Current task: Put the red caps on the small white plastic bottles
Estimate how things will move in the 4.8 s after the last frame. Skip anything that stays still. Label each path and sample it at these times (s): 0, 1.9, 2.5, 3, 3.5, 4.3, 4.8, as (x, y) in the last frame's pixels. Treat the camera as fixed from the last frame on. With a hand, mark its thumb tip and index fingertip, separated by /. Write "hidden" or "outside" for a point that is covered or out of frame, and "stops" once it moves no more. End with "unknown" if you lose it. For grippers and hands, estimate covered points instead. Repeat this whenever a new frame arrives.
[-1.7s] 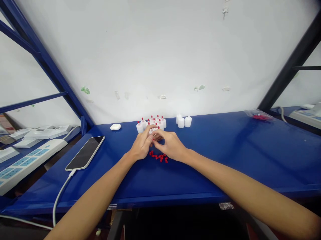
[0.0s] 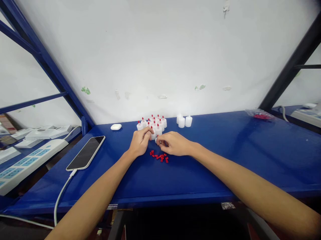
small white plastic bottle: (181, 123) (154, 139) (150, 134) stops
left hand: (149, 133)/(153, 135) (149, 129)/(156, 125) (150, 128)/(155, 128) (151, 130)/(154, 135) (149, 129)/(153, 134) (151, 132)/(154, 136) (151, 132)/(153, 140)
right hand: (163, 146)/(160, 148) (154, 144)/(146, 135) (155, 138)/(147, 126) unknown

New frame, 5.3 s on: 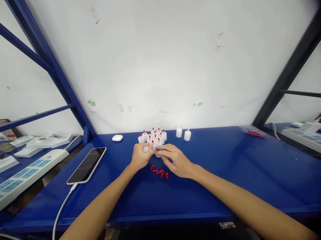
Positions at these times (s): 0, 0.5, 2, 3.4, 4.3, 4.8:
left hand: (153, 145)/(150, 155) (149, 142)/(150, 154) (146, 146)/(151, 149) (154, 148)/(150, 159) (149, 143)/(151, 141) (153, 146)/(156, 147)
right hand: (164, 158)/(154, 156) (166, 153)/(156, 145) (156, 166)/(154, 167) (163, 169)/(160, 161) (165, 155)/(158, 144) (164, 158)/(156, 151)

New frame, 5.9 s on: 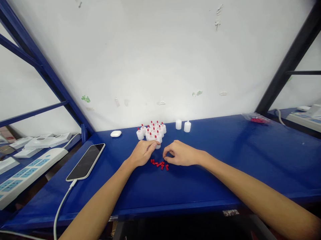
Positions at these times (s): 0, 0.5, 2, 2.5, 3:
left hand: (156, 143)/(161, 145) (156, 142)/(160, 144) (150, 141)/(151, 138) (151, 143)/(153, 139) (148, 139)/(150, 140)

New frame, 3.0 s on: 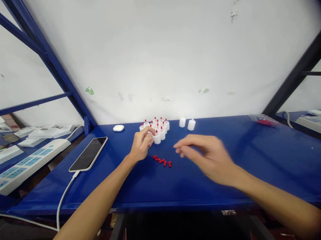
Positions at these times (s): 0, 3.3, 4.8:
small white plastic bottle: (192, 125) (192, 125) (153, 135)
left hand: (152, 134)/(154, 136) (143, 132)/(147, 139) (155, 133)/(159, 136)
right hand: (179, 149)/(173, 149) (182, 146)/(178, 145) (162, 145)/(160, 138)

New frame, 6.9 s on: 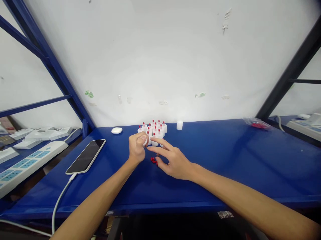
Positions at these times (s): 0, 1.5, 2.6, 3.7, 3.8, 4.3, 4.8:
small white plastic bottle: (146, 140) (148, 145) (151, 148) (144, 139) (145, 140) (140, 142) (148, 149)
left hand: (145, 136)/(148, 146) (149, 140)/(149, 147) (160, 146)/(155, 152) (143, 132)/(147, 140) (143, 131)/(147, 139) (134, 131)/(140, 133) (152, 144)/(151, 152)
right hand: (159, 158)/(147, 149) (166, 169)/(172, 165) (160, 147)/(158, 147) (166, 148)/(160, 139) (166, 148)/(160, 138) (163, 165)/(158, 163) (165, 170)/(163, 171)

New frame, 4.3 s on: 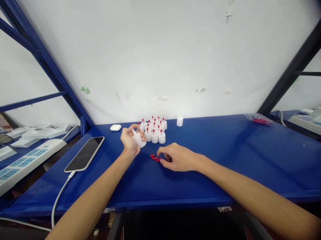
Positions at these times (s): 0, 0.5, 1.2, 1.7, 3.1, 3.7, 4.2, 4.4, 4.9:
small white plastic bottle: (139, 139) (148, 146) (155, 140) (152, 145) (149, 141) (154, 138) (160, 144) (162, 146) hidden
left hand: (132, 128)/(139, 130) (151, 141)/(150, 149) (154, 136)/(153, 146) (162, 144)/(155, 150) (157, 138)/(152, 148) (149, 135)/(153, 133) (143, 135)/(149, 137) (142, 135)/(149, 135) (155, 141)/(160, 138)
right hand: (162, 162)/(158, 160) (165, 167)/(163, 168) (160, 142)/(160, 137) (162, 145)/(159, 145) (163, 145)/(160, 142) (166, 144)/(154, 140) (163, 153)/(156, 152) (160, 163)/(156, 163) (161, 147)/(159, 148)

